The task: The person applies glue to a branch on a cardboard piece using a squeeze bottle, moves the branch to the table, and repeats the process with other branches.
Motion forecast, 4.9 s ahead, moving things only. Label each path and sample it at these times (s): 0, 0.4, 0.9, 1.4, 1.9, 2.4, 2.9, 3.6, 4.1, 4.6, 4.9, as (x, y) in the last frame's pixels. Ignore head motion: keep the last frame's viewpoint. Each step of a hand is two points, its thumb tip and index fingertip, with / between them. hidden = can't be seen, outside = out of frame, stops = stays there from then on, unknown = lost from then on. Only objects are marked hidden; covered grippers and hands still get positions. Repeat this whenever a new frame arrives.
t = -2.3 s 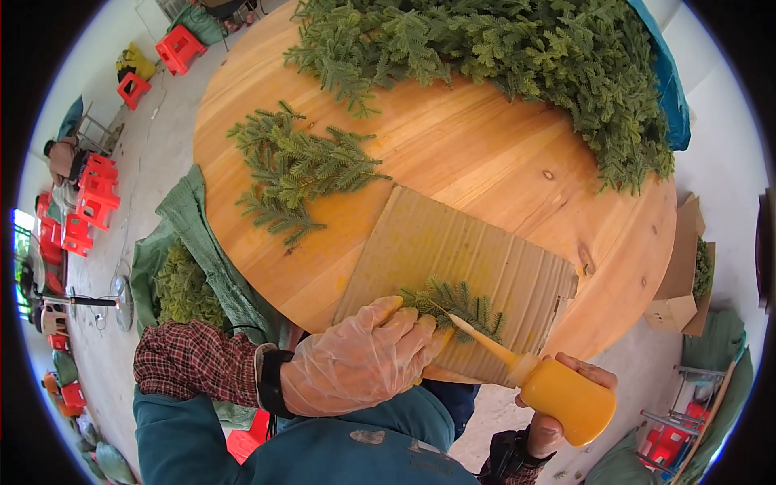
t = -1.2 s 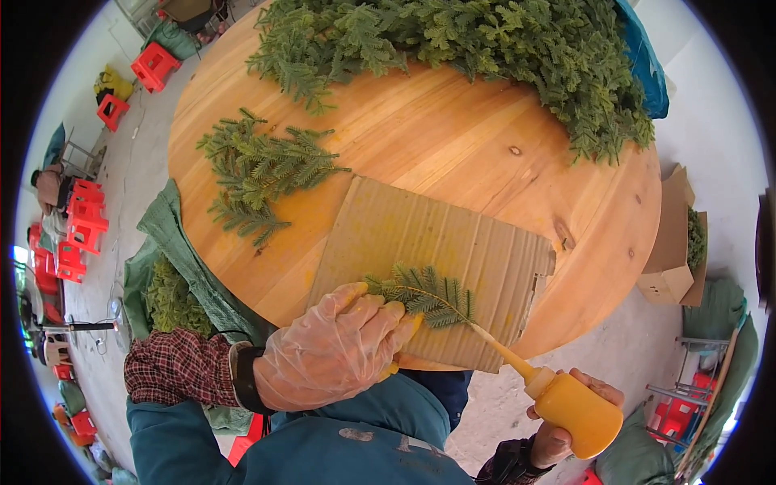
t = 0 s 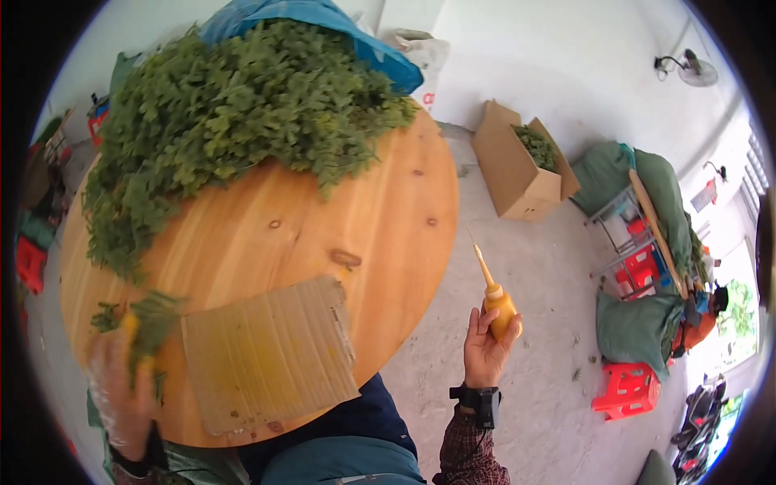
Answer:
yellow squeeze bottle: (501, 313) (523, 319) (521, 300) (493, 274) (462, 288) (438, 299) (389, 322) (324, 330) (328, 327) (326, 331) (344, 340)
green fir sprig: (153, 321) (129, 330) hidden hidden hidden hidden hidden hidden hidden hidden hidden
green fir sprig: hidden hidden hidden (121, 261) (110, 243) (242, 358) (253, 366) (255, 366) (256, 365) (262, 363) (265, 362)
left hand: (133, 370)/(119, 332) (101, 358)/(93, 332) (105, 391)/(88, 353) (103, 271)/(103, 249) (99, 276)/(92, 260) (232, 390)/(225, 362) (230, 402)/(233, 362) (226, 400)/(222, 368) (224, 402)/(220, 365) (252, 416)/(245, 378) (250, 411)/(244, 374)
right hand: (520, 320)/(502, 299) (540, 328)/(525, 309) (531, 313)/(519, 293) (510, 285)/(488, 266) (495, 300)/(461, 279) (471, 305)/(431, 285) (425, 323)/(389, 302) (359, 324)/(320, 311) (360, 321)/(322, 310) (355, 326)/(320, 314) unknown

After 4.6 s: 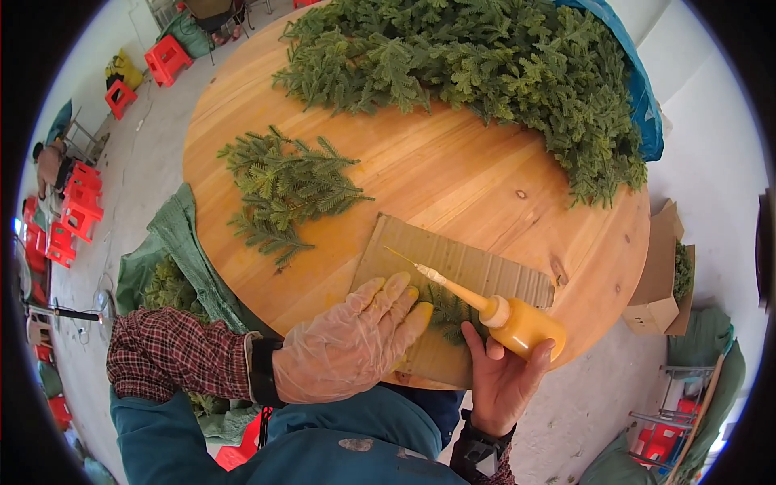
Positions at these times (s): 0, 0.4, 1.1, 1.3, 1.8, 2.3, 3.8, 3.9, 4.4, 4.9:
yellow squeeze bottle: (525, 327) (533, 345) (546, 379) (542, 382) (540, 382) (539, 382) (553, 392) (554, 395) (567, 413) (569, 425)

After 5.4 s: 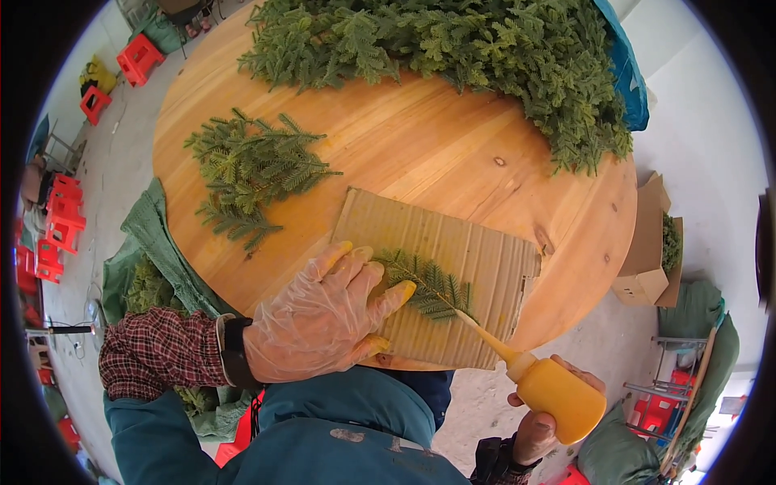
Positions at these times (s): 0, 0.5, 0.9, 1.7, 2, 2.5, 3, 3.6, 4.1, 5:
yellow squeeze bottle: (558, 396) (569, 409) (569, 407) (595, 374) (573, 341) (558, 321) (548, 321) (551, 319) (560, 325) (563, 331)
green fir sprig: (426, 285) (426, 285) (426, 285) (427, 292) (433, 292) (284, 179) (285, 174) (285, 174) hidden hidden
green fir sprig: hidden hidden hidden hidden hidden hidden (297, 55) (273, 49) (412, 280) (409, 273)
left hand: (372, 347)/(400, 288) (369, 346)/(398, 285) (372, 348)/(399, 286) (385, 313)/(425, 254) (376, 289)/(407, 262) (232, 194)/(242, 159) (278, 62)/(270, 60) (250, 60)/(266, 56) (391, 287)/(394, 281) (373, 312)/(392, 286)
right hand: (552, 421)/(576, 367) (562, 430)/(589, 379) (565, 432)/(589, 377) (609, 405)/(604, 363) (593, 375)/(581, 332) (575, 350)/(562, 309) (567, 347)/(554, 305) (571, 346)/(561, 300) (584, 344)/(568, 311) (588, 353)/(568, 317)

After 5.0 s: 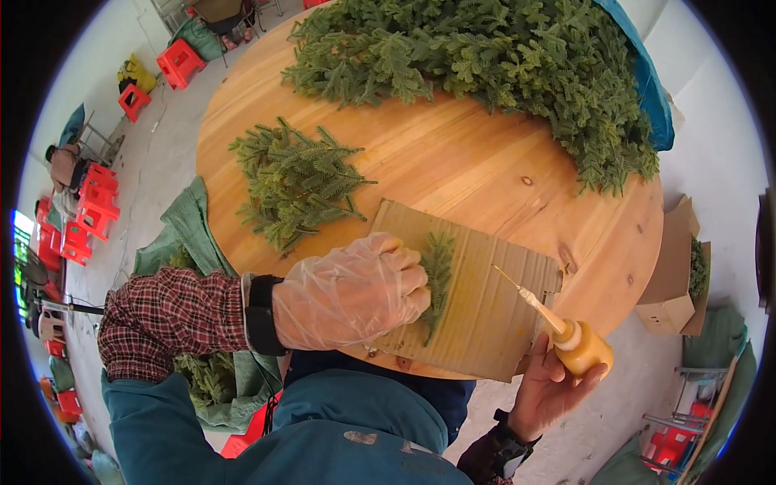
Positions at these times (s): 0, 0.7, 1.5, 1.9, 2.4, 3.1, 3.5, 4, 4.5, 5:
yellow squeeze bottle: (582, 349) (574, 351) (583, 357) (563, 372) (544, 341) (572, 340) (560, 342) (561, 329) (551, 318) (551, 319)
green fir sprig: (435, 281) (408, 293) (445, 301) (469, 308) (486, 314) (489, 320) (485, 323) (468, 320) (465, 312) (467, 311)
left hand: (398, 316)/(419, 293) (361, 335)/(389, 306) (402, 323)/(438, 297) (421, 348)/(452, 322) (427, 347)/(462, 317) (467, 303)/(494, 275) (460, 291)/(481, 272) (420, 300)/(421, 280) (421, 351)/(447, 326) (419, 356)/(447, 331)
right hand: (605, 372)/(588, 336) (597, 374)/(582, 334) (607, 380)/(590, 341) (593, 391)/(565, 348) (578, 366)/(549, 322) (599, 364)/(579, 324) (592, 367)/(565, 324) (596, 356)/(566, 311) (584, 339)/(557, 300) (582, 340)/(557, 301)

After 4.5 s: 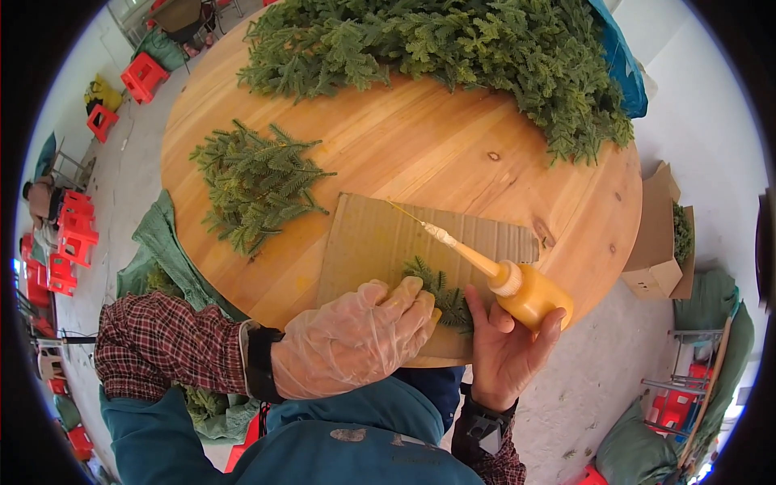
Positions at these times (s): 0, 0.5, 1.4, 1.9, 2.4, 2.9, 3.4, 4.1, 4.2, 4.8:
yellow squeeze bottle: (531, 296) (532, 297) (550, 398) (531, 396) (530, 409) (522, 404) (519, 405) (524, 411) (521, 406) (527, 418)
green fir sprig: (439, 297) (439, 297) (455, 286) stops
left hand: (399, 342)/(423, 313) (398, 347)/(423, 318) (415, 334)/(447, 307) stops
right hand: (569, 315)/(536, 276) (567, 316)/(537, 277) (541, 426)/(570, 370) (498, 426)/(560, 369) (499, 440)/(563, 378) (484, 430)/(560, 379) (466, 435)/(556, 383) (481, 437)/(562, 387) (478, 429)/(559, 383) (481, 448)/(563, 389)

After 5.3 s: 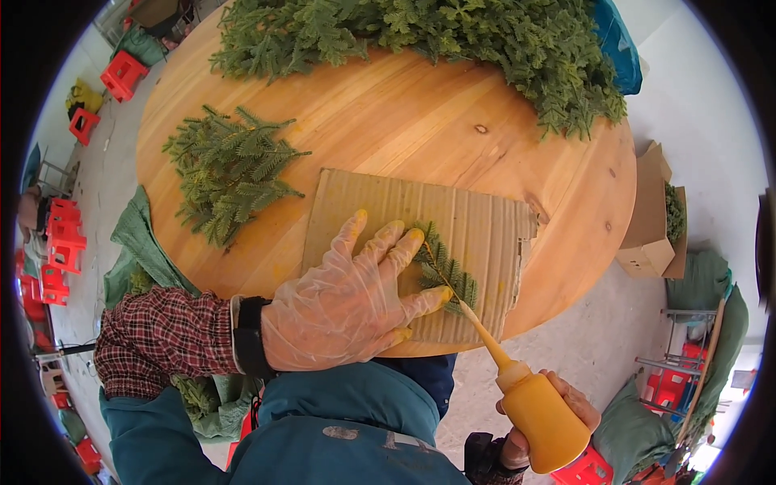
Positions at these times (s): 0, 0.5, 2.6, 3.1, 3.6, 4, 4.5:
yellow squeeze bottle: (543, 417) (554, 425) (574, 484) (593, 355) (560, 289) (539, 276) (543, 276)
green fir sprig: (443, 268) (443, 268) hidden (260, 173) (253, 172) (260, 170) (260, 170)
right hand: (511, 447)/(571, 383) (527, 454)/(581, 398) outside/(582, 479) (607, 376)/(593, 337) (595, 307)/(563, 265) (573, 291)/(544, 258) (577, 291)/(546, 261)

